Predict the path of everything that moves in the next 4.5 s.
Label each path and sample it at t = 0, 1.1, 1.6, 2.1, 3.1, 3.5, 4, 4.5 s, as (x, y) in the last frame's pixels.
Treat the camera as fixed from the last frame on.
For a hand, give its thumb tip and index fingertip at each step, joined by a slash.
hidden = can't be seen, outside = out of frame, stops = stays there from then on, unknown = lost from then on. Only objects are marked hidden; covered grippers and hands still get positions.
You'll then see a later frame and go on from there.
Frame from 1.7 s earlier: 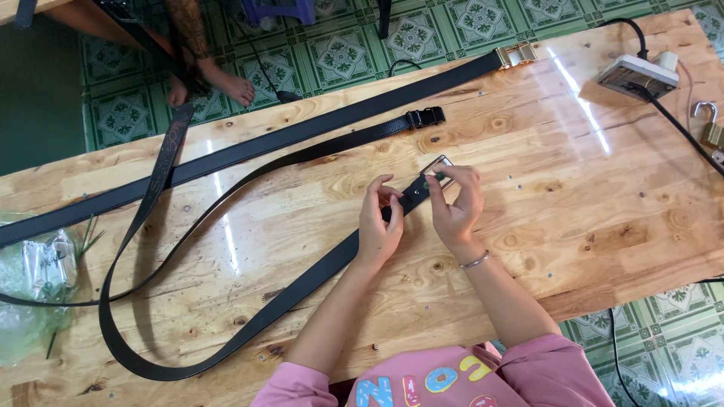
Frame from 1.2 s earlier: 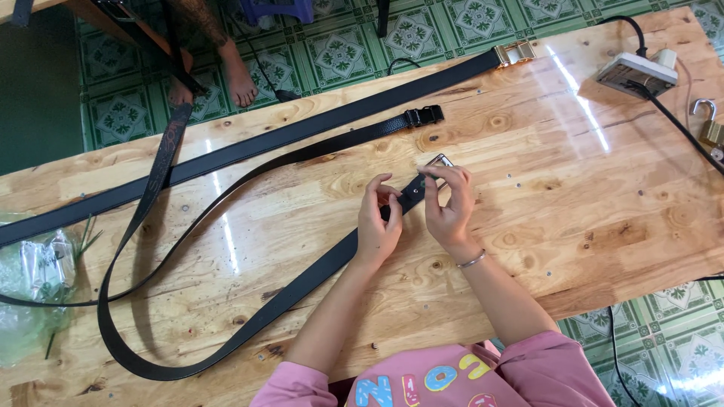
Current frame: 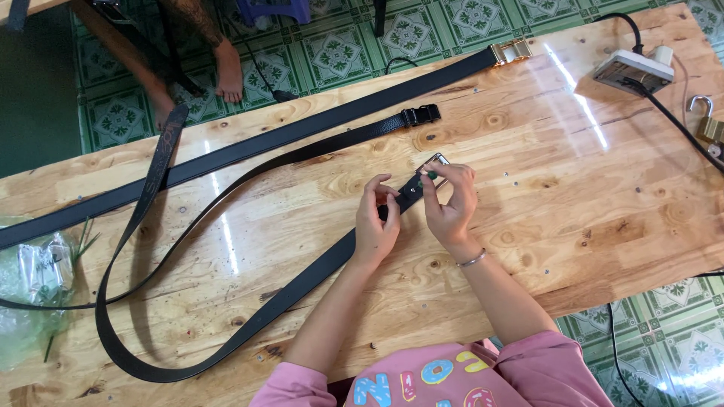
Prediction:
left hand: (390, 197)/(389, 175) (415, 207)/(416, 186) (416, 200)/(405, 185) (413, 199)/(411, 188) (411, 195)/(409, 190) stops
right hand: (422, 174)/(428, 165) (416, 179)/(420, 173) (446, 165)/(437, 154) (422, 172)/(428, 163) (426, 172)/(426, 155) (500, 165)/(521, 129) (464, 156)/(453, 132) (512, 194)/(502, 194)

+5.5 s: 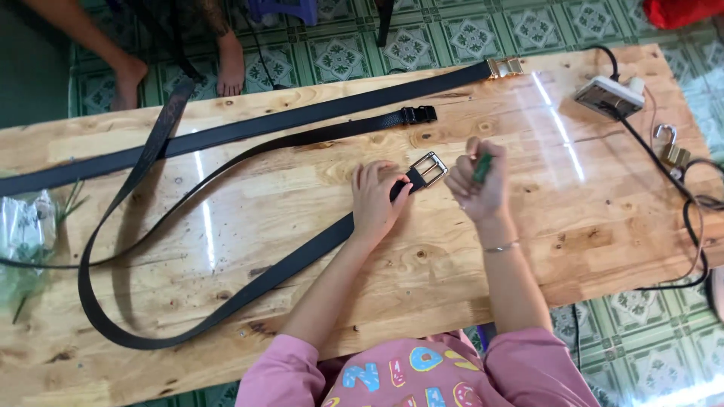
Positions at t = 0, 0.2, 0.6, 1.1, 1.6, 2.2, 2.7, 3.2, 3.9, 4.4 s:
small green screwdriver: (482, 167) (464, 167) (466, 158) stops
right hand: (487, 141)/(475, 156) (470, 148)/(460, 158) (476, 149)/(463, 148) stops

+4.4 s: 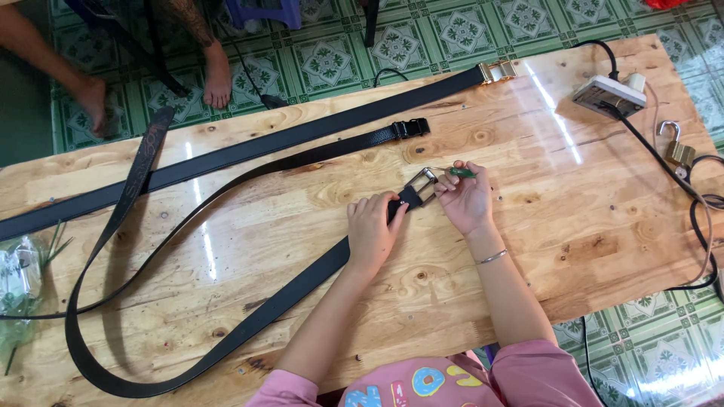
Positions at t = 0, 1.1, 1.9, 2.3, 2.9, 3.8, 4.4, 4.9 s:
small green screwdriver: (459, 172) (432, 198) (425, 196) (425, 196) (425, 192) stops
right hand: (469, 163)/(457, 163) (425, 193)/(426, 193) (424, 198)/(421, 174) (424, 197)/(425, 177) (424, 192)/(428, 175) (418, 193)/(427, 183) (435, 192)/(432, 166) (427, 189)/(422, 174)

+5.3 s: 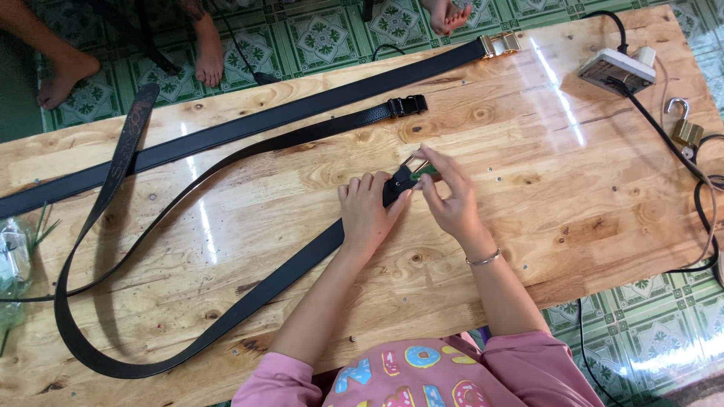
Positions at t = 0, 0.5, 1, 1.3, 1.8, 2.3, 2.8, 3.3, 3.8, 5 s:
right hand: (420, 172)/(419, 147) (421, 173)/(420, 146) (423, 173)/(420, 151) (421, 172)/(422, 157) (403, 179)/(427, 161) (412, 175)/(419, 165) (407, 175)/(412, 168) (411, 174)/(417, 162) (425, 173)/(419, 155) (421, 173)/(420, 154)

